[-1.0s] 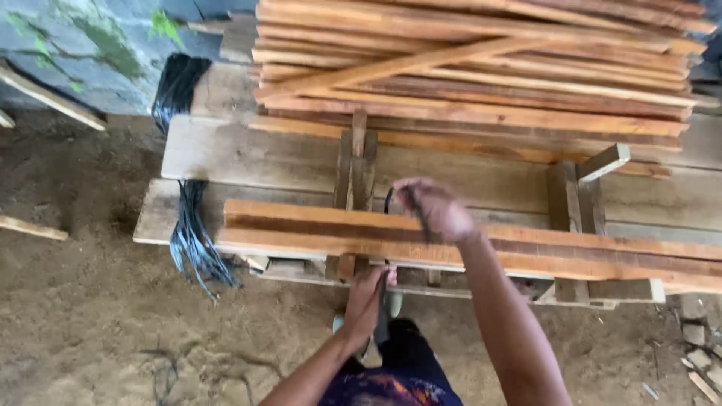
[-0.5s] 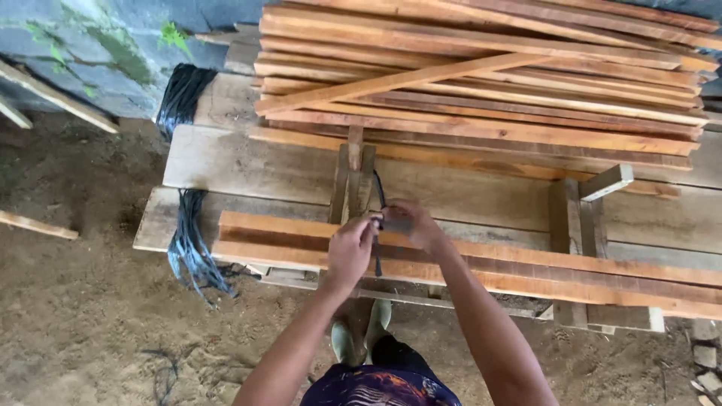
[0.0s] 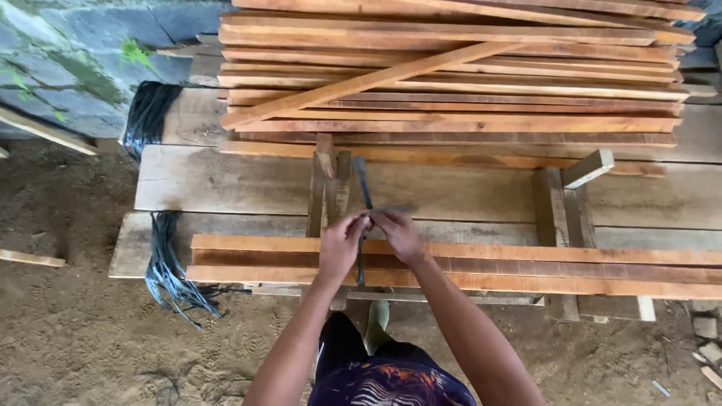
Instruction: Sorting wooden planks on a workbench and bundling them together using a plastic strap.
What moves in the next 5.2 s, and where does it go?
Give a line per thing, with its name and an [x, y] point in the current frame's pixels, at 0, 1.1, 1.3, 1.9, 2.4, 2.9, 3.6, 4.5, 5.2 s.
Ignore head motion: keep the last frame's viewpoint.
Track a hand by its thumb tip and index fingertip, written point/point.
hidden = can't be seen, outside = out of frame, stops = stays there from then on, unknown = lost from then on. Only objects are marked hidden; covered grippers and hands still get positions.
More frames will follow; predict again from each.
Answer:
black plastic strap: [364, 223] [374, 228] [379, 229] [357, 231] [357, 231] [362, 228] [362, 241] [358, 232] [356, 247]
left hand: [367, 219]/[370, 213] [372, 226]/[374, 238] [367, 226]/[371, 237] [354, 224]/[363, 236] [358, 218]/[358, 224] [360, 225]/[355, 226] [340, 254]/[342, 253] [338, 229]/[342, 244] [343, 225]/[353, 238]
right hand: [366, 208]/[369, 221] [378, 209]/[383, 218] [378, 219]/[377, 227] [367, 227]/[366, 226] [370, 223]/[363, 218] [364, 214]/[361, 218] [381, 220]/[385, 224] [355, 204]/[357, 209] [362, 283]/[360, 228]

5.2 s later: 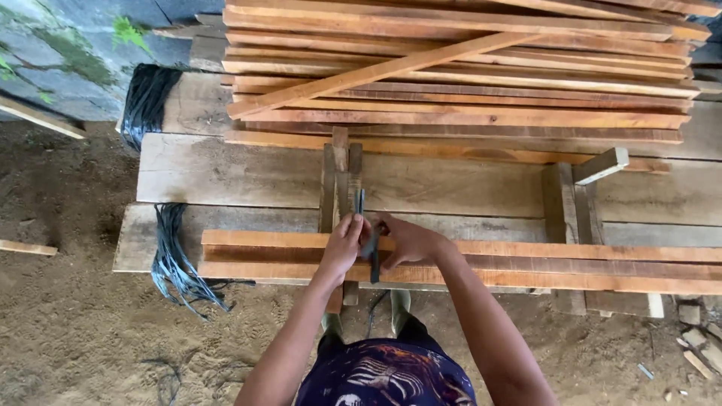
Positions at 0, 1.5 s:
left hand: [358, 218]/[368, 230] [368, 231]/[371, 249]
right hand: [380, 277]/[375, 221] [377, 213]/[380, 200]

